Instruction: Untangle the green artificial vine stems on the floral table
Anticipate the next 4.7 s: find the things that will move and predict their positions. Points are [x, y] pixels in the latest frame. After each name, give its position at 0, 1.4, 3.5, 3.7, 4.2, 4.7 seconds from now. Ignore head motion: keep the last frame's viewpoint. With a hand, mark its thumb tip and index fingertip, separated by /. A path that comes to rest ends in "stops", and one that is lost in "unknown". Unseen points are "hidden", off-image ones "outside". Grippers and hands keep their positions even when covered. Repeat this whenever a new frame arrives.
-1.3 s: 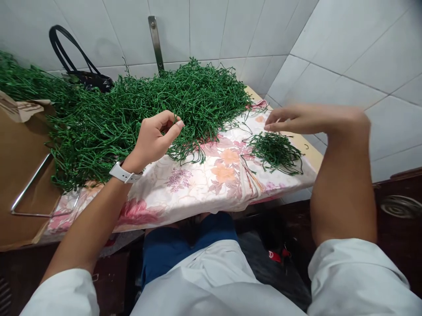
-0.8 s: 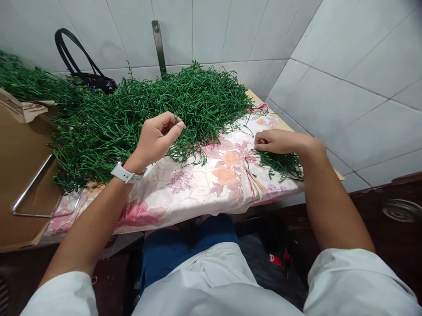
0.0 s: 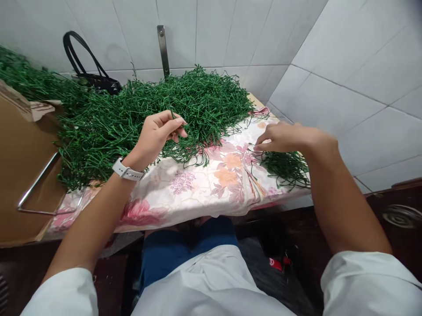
tangled bunch of green vine stems: [175, 123] [184, 127] [169, 134] [175, 130] [184, 120] [186, 132]
left hand: [184, 122]/[183, 126] [182, 112]/[193, 111] [141, 91]/[150, 104] [157, 100]/[166, 106] [163, 99]/[169, 99] [155, 93]/[159, 97]
right hand: [255, 146]/[258, 149] [189, 115]/[196, 117] unknown

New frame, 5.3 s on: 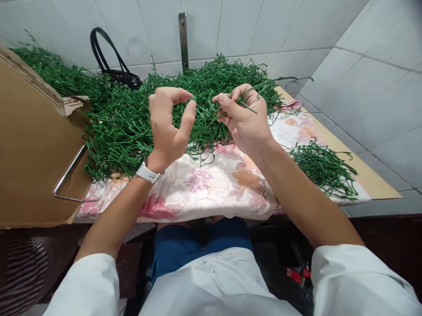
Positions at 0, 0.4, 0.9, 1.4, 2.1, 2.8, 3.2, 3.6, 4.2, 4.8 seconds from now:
tangled bunch of green vine stems: [228, 104] [210, 104] [201, 113] [201, 126] [183, 110] [198, 124] [204, 126] [194, 116] [198, 123] [192, 114]
single green vine stem: hidden hidden hidden [230, 107] [249, 103] [235, 104] [217, 115] hidden hidden hidden
left hand: [196, 102]/[190, 98] [200, 110]/[206, 107] [199, 105]/[196, 107] [207, 108]/[198, 105] [191, 99]/[183, 97] [203, 106]/[194, 103] [210, 107]/[197, 108] [203, 103]/[191, 100] [202, 110]/[199, 110] [193, 97]/[192, 107]
right hand: [215, 96]/[230, 101] [206, 109]/[206, 96] [206, 111]/[216, 108] [200, 119]/[211, 115] [237, 85]/[244, 89] [195, 121]/[209, 114] [204, 111]/[214, 117] unknown

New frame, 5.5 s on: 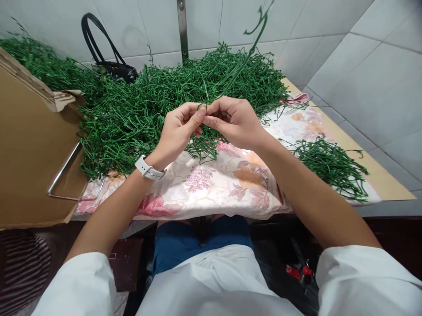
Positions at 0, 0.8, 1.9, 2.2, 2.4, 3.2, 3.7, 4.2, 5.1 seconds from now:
tangled bunch of green vine stems: [205, 114] [196, 116] [208, 114] [208, 116] [209, 130] [192, 110] [205, 117] [201, 120] [197, 130]
single green vine stem: [221, 128] [215, 140] [226, 134] [227, 134] [227, 135] [220, 101] [221, 108] [226, 103] [219, 116]
left hand: [210, 107]/[206, 114] [201, 110]/[190, 117] [208, 113]/[201, 111] [211, 116]/[203, 122] [213, 117]/[201, 124] [201, 109]/[204, 109] [214, 117]/[204, 128] [204, 108]/[189, 130] [218, 113]/[206, 137]
right hand: [196, 120]/[210, 121] [194, 124]/[205, 123] [198, 121]/[210, 118] [197, 118]/[213, 115] [198, 112]/[212, 115] [214, 97]/[225, 98] [212, 104]/[225, 100] [209, 114]/[225, 104] [212, 114]/[213, 114]

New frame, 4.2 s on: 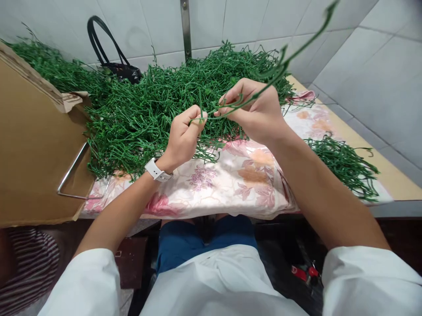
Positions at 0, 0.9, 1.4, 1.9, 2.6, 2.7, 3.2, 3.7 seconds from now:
tangled bunch of green vine stems: [206, 118] [202, 129] [199, 135] [201, 126] [190, 121] [191, 117] [195, 111] [190, 112]
single green vine stem: [231, 102] [224, 114] hidden hidden hidden hidden hidden hidden
single green vine stem: hidden hidden hidden hidden hidden [216, 115] [214, 114] [222, 103]
left hand: [210, 107]/[194, 129] [224, 111]/[211, 136] [213, 109]/[206, 129] [204, 110]/[205, 124] [199, 111]/[194, 113] [199, 111]/[197, 110] [198, 107]/[195, 106] [197, 103]/[189, 112]
right hand: [214, 113]/[230, 103] [218, 113]/[218, 113] unknown

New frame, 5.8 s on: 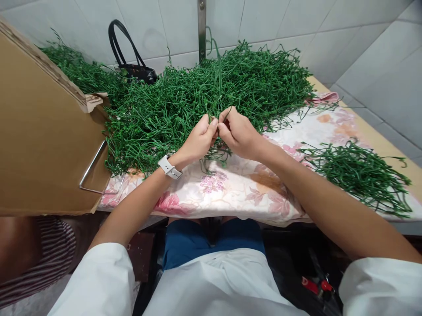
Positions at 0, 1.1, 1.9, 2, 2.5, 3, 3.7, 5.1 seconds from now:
tangled bunch of green vine stems: [217, 125] [218, 129] [224, 112] [226, 111] [220, 114] [216, 117] [217, 130] [214, 126]
single green vine stem: [228, 116] [227, 114] [246, 107] [246, 102] [229, 112] [232, 120] [242, 118] hidden
right hand: [213, 126]/[219, 127] [217, 112]/[225, 122] [214, 113]/[223, 122] [219, 104]/[228, 118] [214, 113]/[222, 127] [218, 125]/[223, 135] [214, 113]/[217, 123] [314, 113]/[306, 107]

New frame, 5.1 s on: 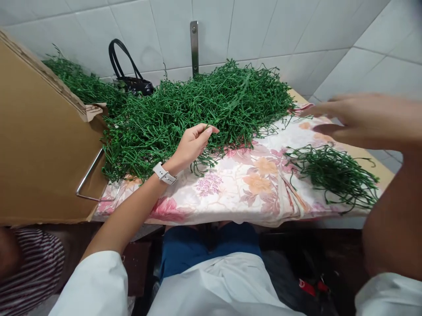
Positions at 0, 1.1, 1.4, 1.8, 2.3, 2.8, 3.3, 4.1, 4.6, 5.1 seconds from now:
tangled bunch of green vine stems: [208, 133] [207, 141] [210, 147] [209, 148] [192, 136] [212, 147] [211, 145] [203, 143] [208, 136] [205, 124]
single green vine stem: hidden hidden hidden [218, 139] [270, 104] [242, 138] [244, 135] [239, 131] [242, 126] [229, 124]
left hand: [214, 128]/[218, 134] [214, 122]/[220, 128] [213, 126]/[222, 128] [215, 130]/[217, 140] [200, 121]/[196, 131] [219, 127]/[212, 141] [222, 126]/[210, 142] [211, 116]/[212, 128] [213, 110]/[216, 118] [209, 107]/[210, 114]
right hand: [292, 122]/[286, 116] [219, 130]/[220, 135] [216, 138]/[219, 134] [214, 140]/[215, 140] [245, 119]/[252, 117] [216, 143]/[221, 138] [214, 145]/[220, 146] [225, 129]/[228, 136] [206, 129]/[212, 127] [207, 117]/[213, 119]

